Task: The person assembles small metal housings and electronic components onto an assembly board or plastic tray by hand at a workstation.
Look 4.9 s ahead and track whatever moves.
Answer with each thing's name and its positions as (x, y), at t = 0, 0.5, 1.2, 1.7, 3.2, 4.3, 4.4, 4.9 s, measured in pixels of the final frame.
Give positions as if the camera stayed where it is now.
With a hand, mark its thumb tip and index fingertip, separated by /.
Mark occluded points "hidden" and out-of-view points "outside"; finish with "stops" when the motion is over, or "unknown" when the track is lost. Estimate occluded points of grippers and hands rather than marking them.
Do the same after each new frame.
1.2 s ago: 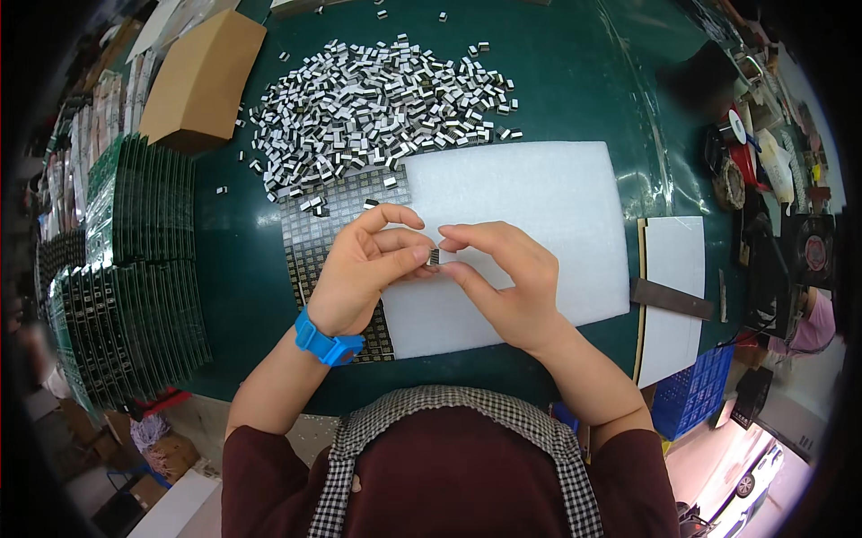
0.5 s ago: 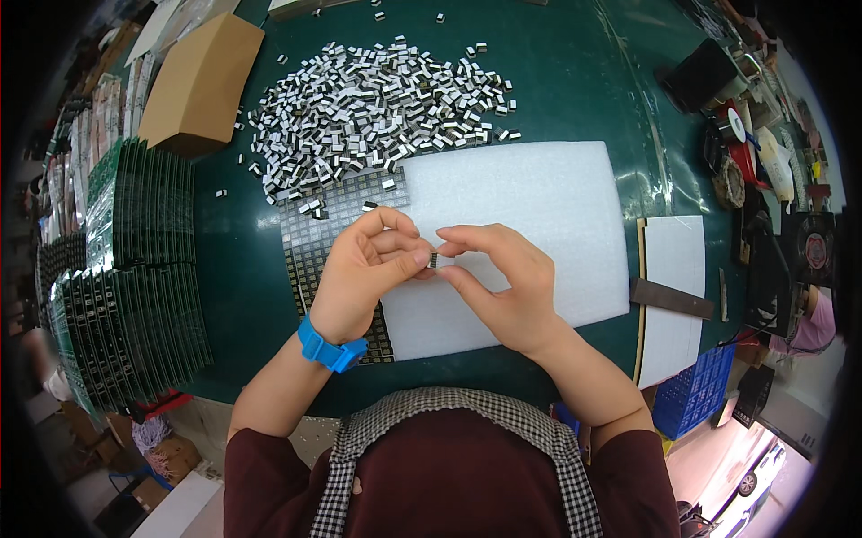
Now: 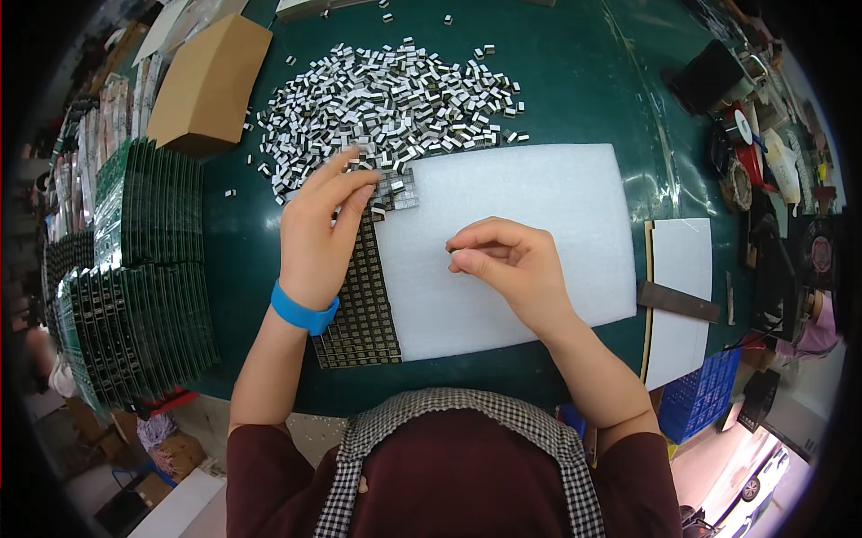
small black electronic component: (450, 247) (450, 248) (437, 262) (436, 268) (479, 217) (456, 240) stops
left hand: (365, 194)/(365, 178) (386, 223)/(400, 192) (424, 256)/(425, 216) (424, 262)/(424, 226) (424, 211)/(426, 196) (438, 234)/(442, 215) stops
right hand: (459, 260)/(450, 241) (459, 252)/(453, 239) (449, 272)/(449, 240) (448, 277)/(443, 245) (486, 227)/(486, 203) (467, 248)/(478, 202) stops

